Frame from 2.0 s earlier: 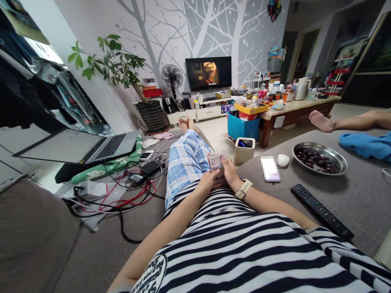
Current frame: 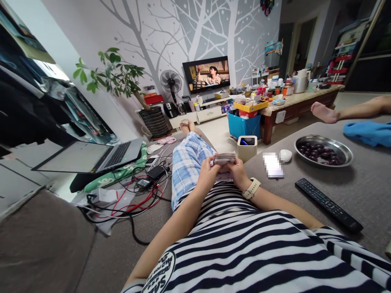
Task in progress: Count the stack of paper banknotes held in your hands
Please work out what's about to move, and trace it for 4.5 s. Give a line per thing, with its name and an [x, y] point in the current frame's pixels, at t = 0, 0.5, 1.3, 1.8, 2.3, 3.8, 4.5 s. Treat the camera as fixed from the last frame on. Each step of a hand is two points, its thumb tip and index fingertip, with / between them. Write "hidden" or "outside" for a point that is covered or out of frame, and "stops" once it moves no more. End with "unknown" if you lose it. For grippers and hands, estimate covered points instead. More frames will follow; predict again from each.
stack of paper banknotes: [224, 160] [223, 164] [218, 165] [216, 163] [213, 160] [216, 164] [219, 160]
left hand: [220, 166]/[219, 160] [220, 163]/[224, 162] [212, 163]/[215, 163] [211, 163]/[215, 162] [208, 159]/[211, 158] [213, 163]/[216, 163] [223, 167]/[221, 165]
right hand: [223, 163]/[221, 162] [227, 155]/[223, 156] [224, 156]/[219, 162] [224, 158]/[219, 160] [224, 158]/[224, 157] [218, 165]/[220, 159] [221, 161]/[225, 145]

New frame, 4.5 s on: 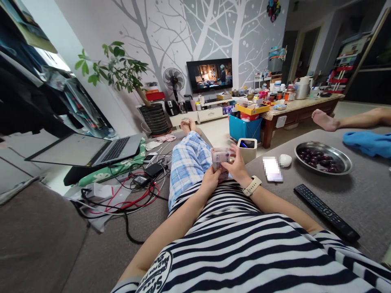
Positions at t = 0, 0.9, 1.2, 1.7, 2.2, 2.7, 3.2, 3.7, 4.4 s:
stack of paper banknotes: [221, 161] [218, 156] [223, 163] [221, 163] [216, 149] [224, 168] [227, 169] [227, 169] [219, 167]
left hand: [224, 168]/[222, 166] [219, 160]/[216, 154] [219, 170]/[220, 163] [219, 172]/[220, 168] [212, 159]/[202, 156] [227, 168]/[226, 159] [228, 164]/[230, 165] [225, 165]/[229, 167] [217, 166]/[222, 168]
right hand: [223, 162]/[227, 146] [221, 160]/[219, 156] [223, 169]/[221, 163] [224, 171]/[222, 165] [226, 151]/[227, 151] [223, 161]/[222, 162] [227, 162]/[228, 162] [225, 160]/[225, 158] [228, 159]/[218, 162]

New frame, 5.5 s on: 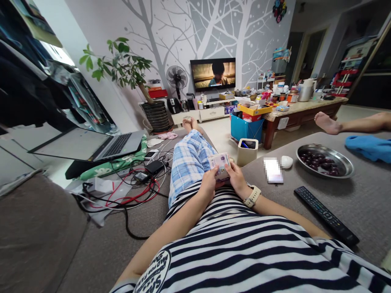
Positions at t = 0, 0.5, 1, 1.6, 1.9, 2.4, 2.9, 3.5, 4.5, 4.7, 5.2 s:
left hand: [218, 166]/[222, 168] [220, 166]/[228, 166] [220, 165]/[223, 166] [217, 168]/[218, 166] [212, 166]/[216, 164] stops
right hand: [225, 164]/[221, 166] [229, 163]/[224, 161] [227, 162]/[224, 159] [226, 163]/[229, 170] [225, 164]/[229, 170] [225, 165]/[225, 169] [227, 163]/[226, 170] [227, 163]/[230, 170] [226, 164]/[227, 168] stops

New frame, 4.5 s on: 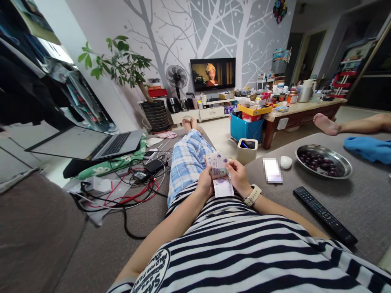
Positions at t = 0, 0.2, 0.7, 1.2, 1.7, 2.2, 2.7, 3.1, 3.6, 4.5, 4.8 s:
right hand: [225, 164]/[227, 168] [226, 164]/[226, 167] [226, 164]/[226, 167] [229, 162]/[226, 168] [225, 164]/[229, 165] [224, 164]/[228, 169] [225, 164]/[227, 168] [227, 162]/[226, 168] [228, 161]/[226, 167] [219, 176]/[225, 161] [214, 179]/[225, 163]

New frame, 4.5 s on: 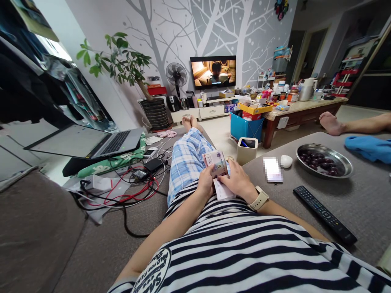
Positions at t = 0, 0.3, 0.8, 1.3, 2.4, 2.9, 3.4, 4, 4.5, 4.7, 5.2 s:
right hand: [220, 175]/[225, 160] [214, 178]/[226, 163] [221, 167]/[225, 160] [225, 163]/[230, 170] [229, 162]/[227, 169] stops

